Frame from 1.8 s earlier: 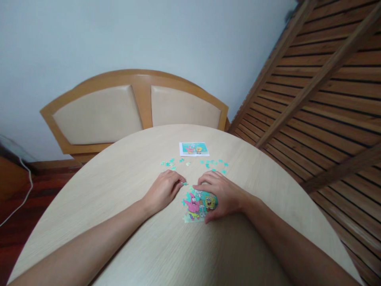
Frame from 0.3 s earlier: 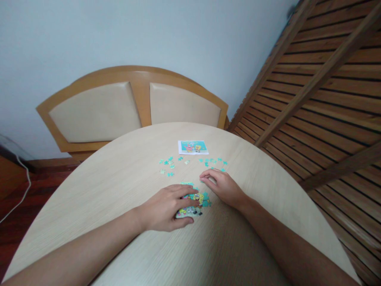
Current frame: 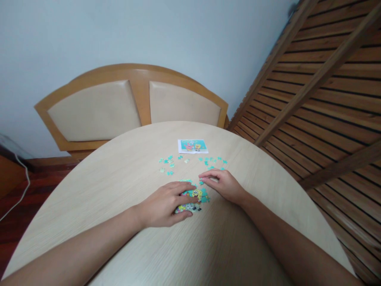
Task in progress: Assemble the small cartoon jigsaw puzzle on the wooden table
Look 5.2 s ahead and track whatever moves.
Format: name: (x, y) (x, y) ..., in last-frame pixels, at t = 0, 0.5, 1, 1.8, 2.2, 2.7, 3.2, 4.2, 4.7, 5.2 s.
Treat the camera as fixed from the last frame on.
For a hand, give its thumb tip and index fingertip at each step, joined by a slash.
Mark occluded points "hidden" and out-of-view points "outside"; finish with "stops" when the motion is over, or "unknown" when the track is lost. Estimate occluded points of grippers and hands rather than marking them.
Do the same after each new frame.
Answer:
turquoise jigsaw piece: (212, 168) (212, 168) (212, 168) (212, 168) (212, 168) (212, 168) (212, 168) (212, 168) (208, 170) (192, 175)
left hand: (190, 216)/(201, 202) (190, 216)/(202, 203) (190, 216)/(202, 203) (190, 215)/(202, 202) (187, 213)/(203, 201) (187, 213)/(200, 199) (181, 194)/(190, 181) (179, 188)/(182, 177) (183, 192)/(183, 178) (189, 196)/(190, 175)
right hand: (202, 179)/(198, 179) (198, 183)/(194, 183) (197, 184)/(193, 184) (199, 186)/(197, 183) (201, 183)/(198, 179) (210, 171)/(212, 159) (212, 169)/(212, 161) (213, 169)/(212, 163) (211, 171)/(207, 169) (196, 177)/(190, 174)

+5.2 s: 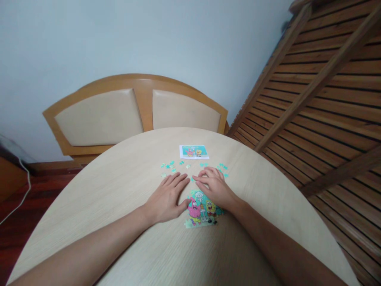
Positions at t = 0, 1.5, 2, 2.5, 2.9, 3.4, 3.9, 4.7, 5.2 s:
turquoise jigsaw piece: (193, 180) (181, 190) (182, 189) (181, 192) stops
light green jigsaw piece: (174, 171) (174, 171) (174, 171) (174, 171) (174, 171) (174, 171) (173, 171) (177, 177) (176, 179)
left hand: (190, 201)/(191, 180) (180, 191)/(185, 190) (185, 193)/(186, 188) (184, 194)/(186, 191) (184, 194)/(186, 191) (184, 195)/(186, 191) (170, 179)/(171, 172) (176, 183)/(179, 180) (176, 182)/(177, 181)
right hand: (197, 182)/(191, 179) (194, 212)/(193, 187) (194, 212)/(193, 187) (194, 212)/(193, 187) (195, 212)/(194, 189) (195, 212)/(195, 190) (211, 177)/(209, 173) stops

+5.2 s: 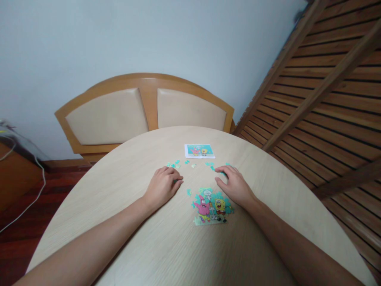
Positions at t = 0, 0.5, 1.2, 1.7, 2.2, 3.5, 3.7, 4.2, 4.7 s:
light green jigsaw piece: (182, 178) (182, 179) (182, 182) (194, 187) (193, 190) stops
left hand: (182, 181)/(183, 180) (179, 180)/(185, 181) (183, 183)/(183, 181) (192, 186)/(193, 187) (187, 195)/(190, 196) (187, 199)/(190, 200) (189, 198)/(192, 199) (189, 198)/(194, 195) (189, 197)/(195, 195)
right hand: (217, 177)/(215, 172) (217, 177)/(215, 172) (217, 176)/(215, 172) (198, 188)/(196, 184) (197, 188)/(194, 187) (204, 190)/(200, 187) stops

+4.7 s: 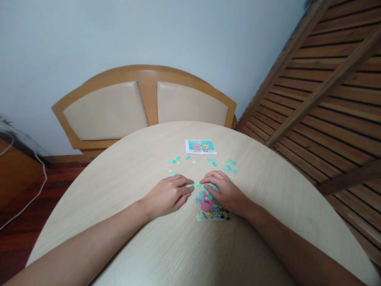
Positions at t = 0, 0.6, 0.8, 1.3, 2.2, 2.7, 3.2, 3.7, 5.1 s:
left hand: (190, 193)/(196, 191) (189, 192)/(194, 192) (189, 192)/(194, 191) (188, 190)/(194, 189) (190, 194)/(200, 188) (191, 191)/(200, 187) (180, 177)/(183, 169) (176, 177)/(175, 172) (190, 171)/(192, 169)
right hand: (205, 185)/(200, 184) (205, 184)/(199, 183) (204, 184)/(199, 184) (205, 184)/(201, 185) (207, 184)/(206, 182) (207, 183)/(207, 183) (223, 168)/(222, 162) (227, 165)/(227, 161) (233, 161)/(226, 157)

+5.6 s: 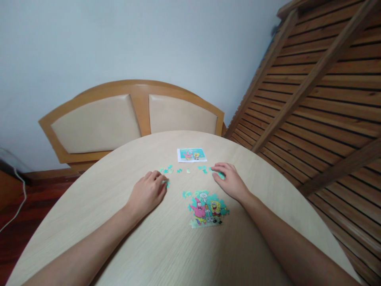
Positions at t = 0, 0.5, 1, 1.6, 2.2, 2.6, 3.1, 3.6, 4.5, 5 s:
teal patterned jigsaw piece: (167, 184) (172, 186) (172, 186) (172, 186) (173, 186) (175, 189) (184, 196) (185, 197) (185, 194) (190, 195)
left hand: (164, 185)/(167, 182) (164, 186)/(170, 184) (156, 181)/(159, 180) (168, 186)/(169, 180) (171, 189)/(174, 186) (171, 191)/(177, 188) (182, 194)/(184, 197) (182, 194)/(185, 196) (185, 189)/(184, 191) (189, 205)/(189, 191)
right hand: (213, 174)/(210, 170) (208, 178)/(207, 175) (213, 174)/(211, 170) (214, 173)/(212, 169) (214, 173)/(211, 169) (218, 168)/(217, 166) (219, 167)/(217, 166) (212, 171)/(209, 171) (187, 195)/(184, 188) (192, 194)/(190, 194)

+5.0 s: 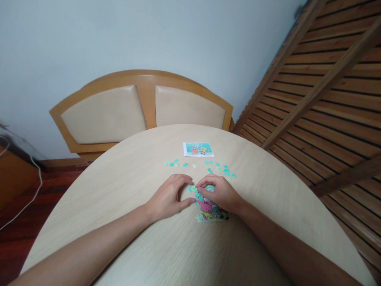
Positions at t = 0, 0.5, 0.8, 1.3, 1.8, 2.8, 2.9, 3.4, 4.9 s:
teal patterned jigsaw piece: (196, 190) (196, 193) (196, 193) (214, 175) (217, 178) stops
left hand: (195, 200)/(196, 185) (196, 206)/(200, 188) (196, 205)/(200, 189) (195, 205)/(199, 188) (193, 202)/(198, 188) (191, 197)/(196, 188) (182, 184)/(185, 179) (168, 172)/(168, 161) (175, 176)/(176, 175)
right hand: (199, 189)/(196, 189) (199, 191)/(195, 191) (199, 192)/(195, 192) (216, 171)/(214, 170) (226, 166)/(224, 166) (231, 165)/(231, 167) stops

